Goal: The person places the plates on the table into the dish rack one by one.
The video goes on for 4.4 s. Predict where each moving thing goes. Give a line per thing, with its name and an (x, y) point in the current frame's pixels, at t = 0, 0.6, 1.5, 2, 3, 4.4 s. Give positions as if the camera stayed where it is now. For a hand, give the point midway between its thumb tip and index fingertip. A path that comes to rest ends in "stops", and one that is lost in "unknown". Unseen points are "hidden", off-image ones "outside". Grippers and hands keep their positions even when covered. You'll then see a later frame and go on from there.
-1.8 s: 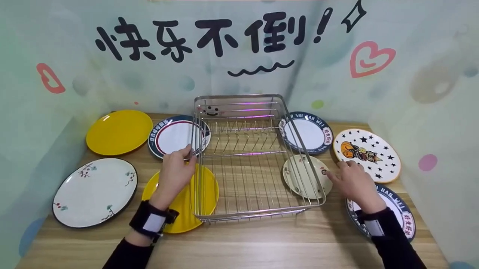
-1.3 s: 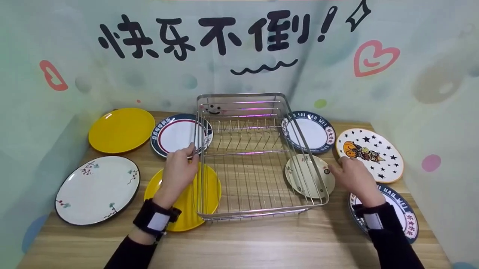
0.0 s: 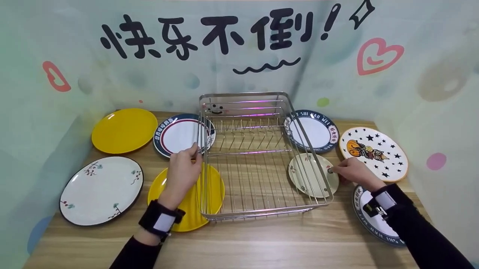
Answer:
small cream patterned plate: (313, 175) (313, 174) (324, 174) (332, 168) (343, 136) (299, 111)
right hand: (331, 168) (331, 169) (343, 163) (353, 157) (368, 127) (317, 93)

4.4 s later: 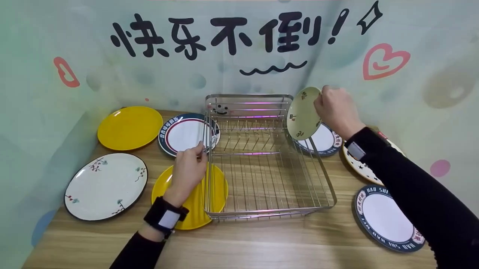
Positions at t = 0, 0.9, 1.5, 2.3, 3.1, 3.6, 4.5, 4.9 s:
small cream patterned plate: (305, 114) (296, 118) (294, 120) (289, 126) stops
right hand: (323, 96) (309, 99) (306, 102) (300, 109) (300, 113) (303, 112) (319, 162) (320, 163)

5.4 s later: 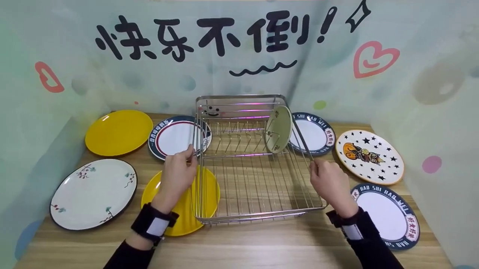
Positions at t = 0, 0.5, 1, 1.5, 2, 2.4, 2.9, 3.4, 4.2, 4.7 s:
yellow plate: (180, 200) (180, 200) (180, 200) (180, 200) (180, 200) (180, 200) (181, 199) (180, 199) (168, 189) (141, 170)
left hand: (194, 146) (195, 144) (152, 164) (153, 171) (155, 176) (155, 178) (157, 178) (155, 181) (140, 168) (106, 158)

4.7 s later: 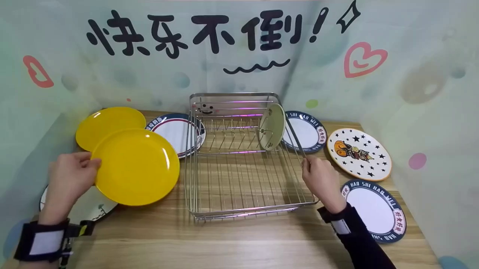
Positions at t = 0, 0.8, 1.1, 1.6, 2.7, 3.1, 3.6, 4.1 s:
yellow plate: (135, 167) (122, 122) (135, 114) (167, 106) (230, 117) (234, 120) (249, 130) (256, 145)
left hand: (98, 155) (80, 122) (93, 114) (127, 105) (191, 110) (193, 111) (206, 118) (217, 126)
right hand: (305, 160) (306, 160) (306, 160) (306, 159) (306, 157) (303, 150) (296, 152) (291, 157)

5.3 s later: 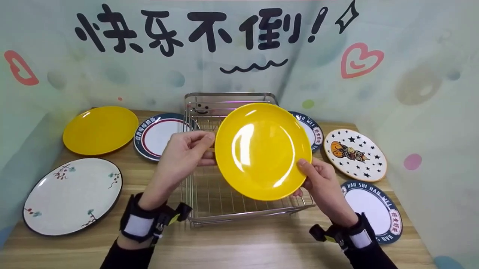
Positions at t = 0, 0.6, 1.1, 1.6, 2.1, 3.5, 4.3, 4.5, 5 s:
yellow plate: (263, 152) (271, 147) (269, 148) (281, 146) (293, 123) (270, 107) (264, 121) stops
left hand: (217, 131) (172, 133) (181, 143) stops
right hand: (294, 159) (299, 152) (298, 152) (310, 151) (318, 125) (283, 92) (274, 106) stops

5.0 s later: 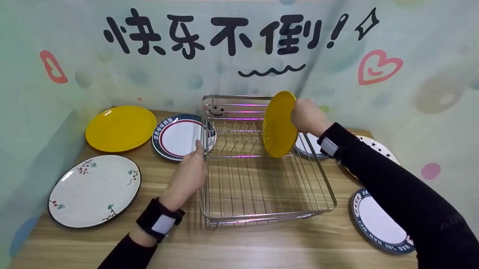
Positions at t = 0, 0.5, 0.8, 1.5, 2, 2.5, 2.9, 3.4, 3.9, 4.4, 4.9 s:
left hand: (199, 145) (199, 144) (200, 144) (199, 144) (200, 144) (199, 144) (199, 144) (200, 144) (189, 135) (159, 147) (165, 150)
right hand: (294, 112) (298, 112) (299, 113) (299, 113) (313, 120) (324, 166) (316, 166) (318, 168) stops

